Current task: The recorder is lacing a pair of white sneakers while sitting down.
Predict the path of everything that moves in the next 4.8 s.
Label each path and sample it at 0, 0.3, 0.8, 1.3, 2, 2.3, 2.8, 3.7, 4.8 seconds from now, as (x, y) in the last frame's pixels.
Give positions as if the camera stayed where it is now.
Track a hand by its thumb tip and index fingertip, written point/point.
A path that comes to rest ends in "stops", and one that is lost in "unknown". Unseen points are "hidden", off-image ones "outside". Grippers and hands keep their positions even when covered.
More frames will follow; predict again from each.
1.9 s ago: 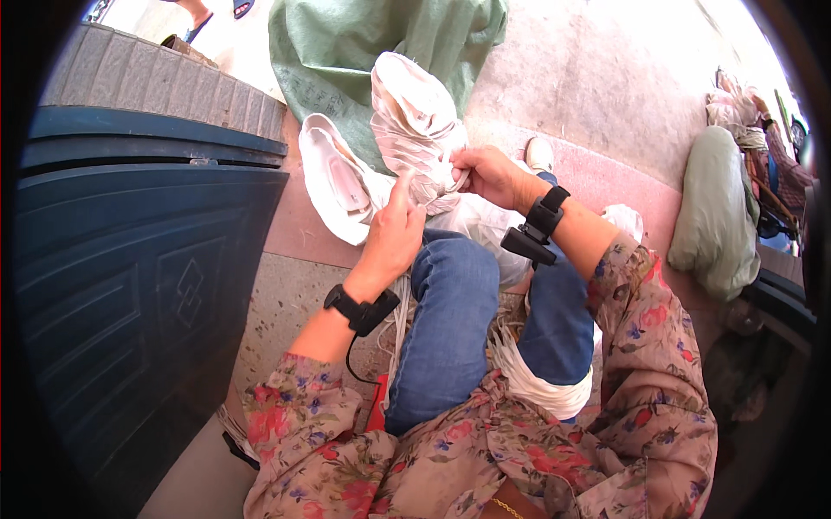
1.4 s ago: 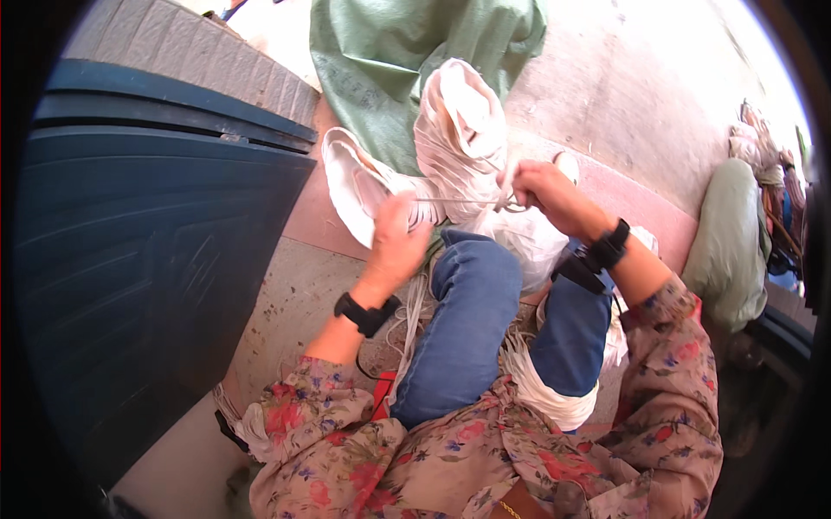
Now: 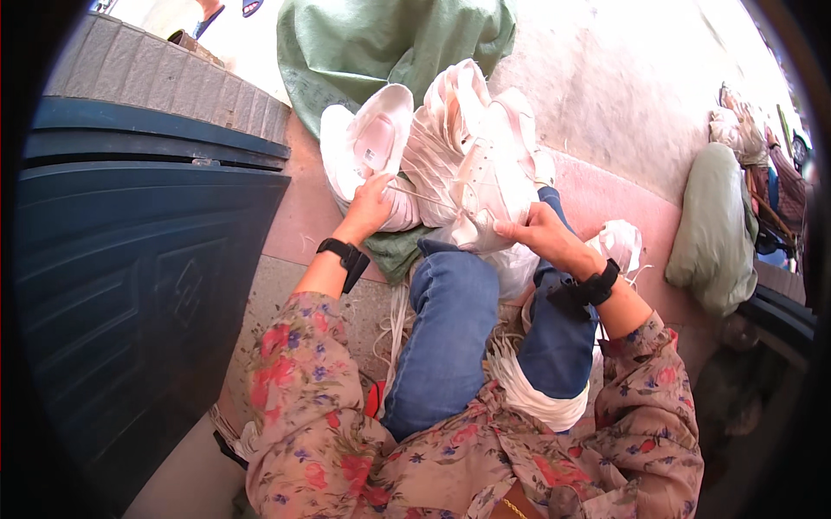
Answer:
white sneaker upper: (496, 171) (513, 170) (543, 197) (561, 281) (535, 282) (528, 285) (524, 278) (533, 303) (529, 296)
strung stack of white sneaker uppers: (390, 162) (396, 158) (430, 144) (431, 282) (414, 338) (414, 338) (414, 338) (385, 284) (375, 246)
left hand: (395, 194)/(395, 185) (384, 192)/(383, 191) (354, 166)/(335, 197) (436, 352)/(418, 358) (504, 336)/(488, 339) (508, 337)/(494, 341) (502, 299)/(483, 291) (404, 285)/(411, 262) (516, 309)/(513, 302)
right hand: (497, 226)/(491, 221) (519, 203)/(505, 197) (577, 206)/(557, 188) (578, 304)/(569, 283) (545, 306)/(550, 287) (527, 297)/(544, 279) (546, 304)/(551, 296) (541, 307)/(531, 293) (536, 306)/(539, 303)

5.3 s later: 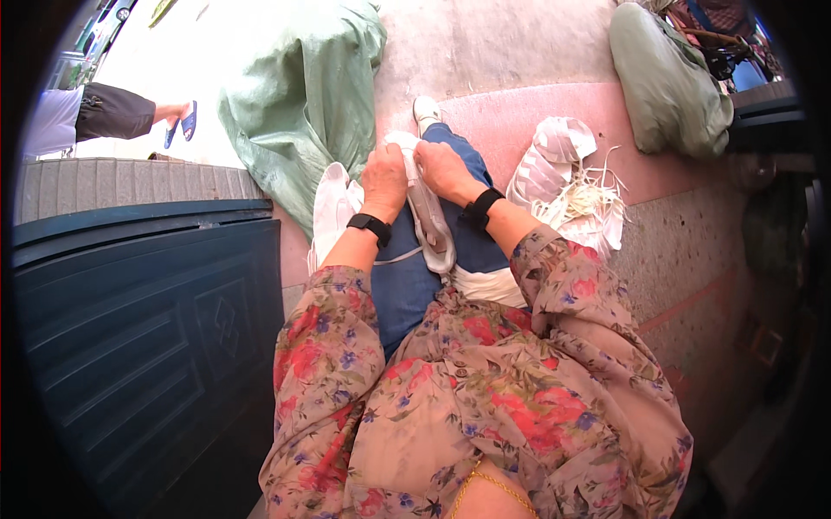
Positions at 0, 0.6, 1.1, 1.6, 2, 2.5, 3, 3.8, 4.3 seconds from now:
white sneaker upper: (426, 208) (422, 199) (424, 200) (430, 189) (413, 198) (418, 186) (424, 195) (426, 194) (429, 202)
left hand: (400, 157)/(395, 155) (400, 155)/(399, 161) (404, 161)/(406, 170) (431, 222)/(411, 220) (420, 225)/(409, 218) (438, 210)/(439, 199) (438, 224)/(438, 214) (442, 233)/(436, 232) (463, 240)/(459, 238)
right hand: (421, 160)/(422, 159) (417, 159)/(420, 156) (418, 153)/(423, 156) (444, 214)/(457, 211) (440, 208)/(449, 208) (449, 199)/(458, 200) stops

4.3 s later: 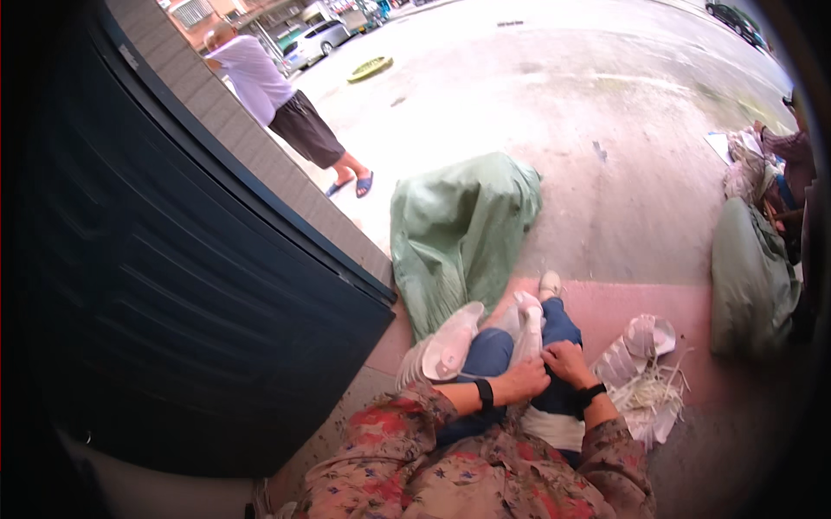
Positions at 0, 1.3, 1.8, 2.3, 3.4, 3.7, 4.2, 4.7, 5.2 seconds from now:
white flat shoelace: hidden hidden hidden hidden (542, 404) (530, 384) (544, 356) (538, 326) (534, 327)
left hand: (538, 383)/(536, 381) (523, 374)/(525, 367) (519, 374)/(517, 370) (517, 373)/(520, 367) (536, 406)/(534, 404) (526, 378)/(527, 382) (506, 321)/(508, 325) (528, 330)/(522, 321) (529, 329)/(521, 324)
right hand: (543, 353)/(545, 354) (542, 375)/(539, 360) (545, 377)/(542, 364) (575, 406)/(573, 403) (552, 403)/(552, 395) (540, 382)/(540, 383) (552, 354)/(547, 356) (546, 332)/(543, 331) (544, 328)/(542, 328)

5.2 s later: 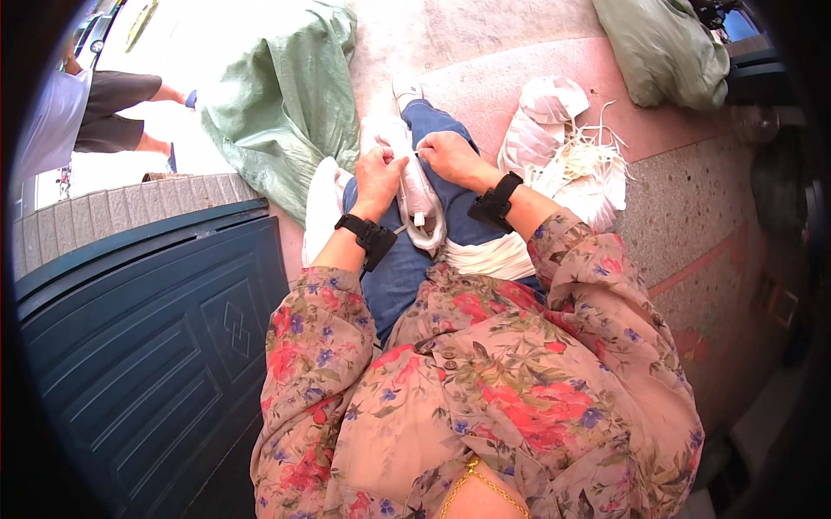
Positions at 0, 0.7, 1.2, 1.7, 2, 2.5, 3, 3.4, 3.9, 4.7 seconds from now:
white flat shoelace: (410, 154) (405, 155) (404, 154) (397, 156) (396, 155) (386, 157) (359, 172) (397, 172) (404, 159) (425, 150)
left hand: (405, 160)/(393, 158) (403, 159)/(393, 158) (404, 159)/(394, 159) (402, 164)/(396, 159) (399, 160)/(392, 156) (349, 167)/(350, 164) (123, 322)/(128, 313) (129, 289)/(134, 289) (219, 212)/(209, 198) (408, 165)/(411, 165)
right hand: (422, 150)/(421, 151) (417, 151)/(423, 155) (417, 150)/(422, 155) (413, 153)/(407, 143) (414, 156)/(404, 142) (416, 165)/(413, 146) (437, 170)/(438, 149) (689, 137)/(682, 123) (638, 110)/(629, 96) (426, 190)/(432, 188)

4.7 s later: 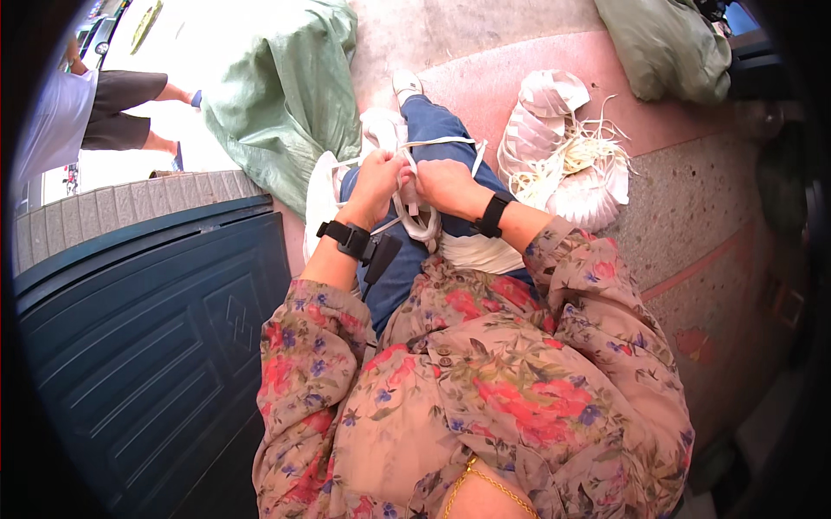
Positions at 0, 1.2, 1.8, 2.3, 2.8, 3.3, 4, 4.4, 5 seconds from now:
white flat shoelace: (418, 144) (379, 158) (378, 155) (386, 145) (390, 156) (415, 161) (529, 150) (410, 158) (416, 173)
left hand: (402, 158)/(405, 159) (392, 160)/(397, 158) (388, 160)/(390, 152) (409, 161)/(398, 160) (401, 223)/(391, 229) (400, 132)/(402, 132) (385, 137)/(383, 134) (385, 127)/(378, 134) (368, 129)/(365, 132)
right hand: (420, 183)/(426, 181) (413, 155)/(410, 156) (412, 155)/(406, 144) (415, 151)/(412, 144) (418, 155)/(412, 144) (470, 210)/(460, 221) (790, 198)/(789, 201) (431, 145)/(430, 150) (440, 168)/(447, 176)

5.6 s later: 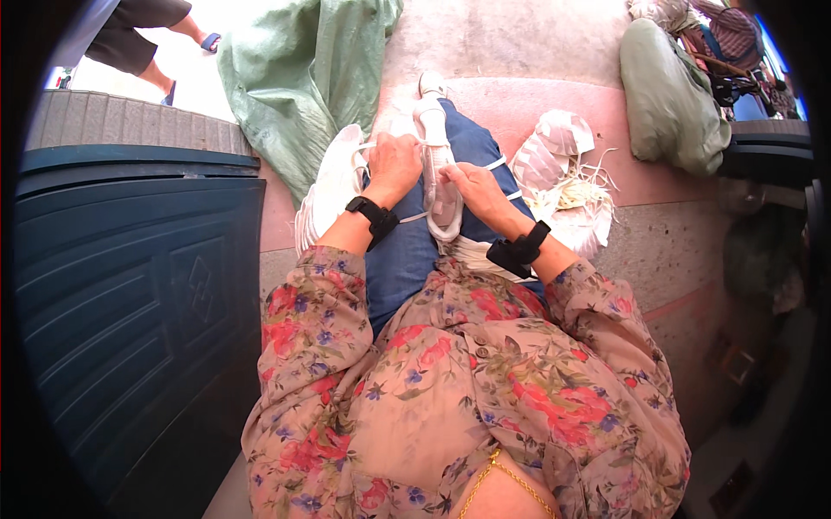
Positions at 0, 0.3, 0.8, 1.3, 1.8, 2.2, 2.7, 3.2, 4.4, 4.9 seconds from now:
white sneaker upper: (439, 175) (438, 175) (443, 174) (443, 177) (443, 179) (462, 175) (462, 175) (462, 175) (444, 177) (447, 180)
white flat shoelace: (448, 166) (445, 161) (440, 153) (433, 149) (429, 150) (486, 177) (447, 162) (449, 160) (417, 152) (466, 141)
left hand: (418, 149)/(413, 149) (426, 144)/(419, 144) (439, 168)/(419, 159) (417, 164)/(418, 149) (418, 165)/(420, 145) (467, 201)/(482, 181) (432, 172)/(437, 169) (447, 176)/(440, 159) (377, 137)/(382, 127) (401, 128)/(397, 132)
right hand: (450, 167)/(447, 178) (447, 164)/(438, 180) (448, 161)/(433, 158) (435, 162)/(440, 162) (433, 164)/(438, 167) (520, 220)/(524, 235) (459, 163)/(446, 174) (452, 171)/(439, 177) (459, 180)/(458, 180) (634, 79)/(616, 81)

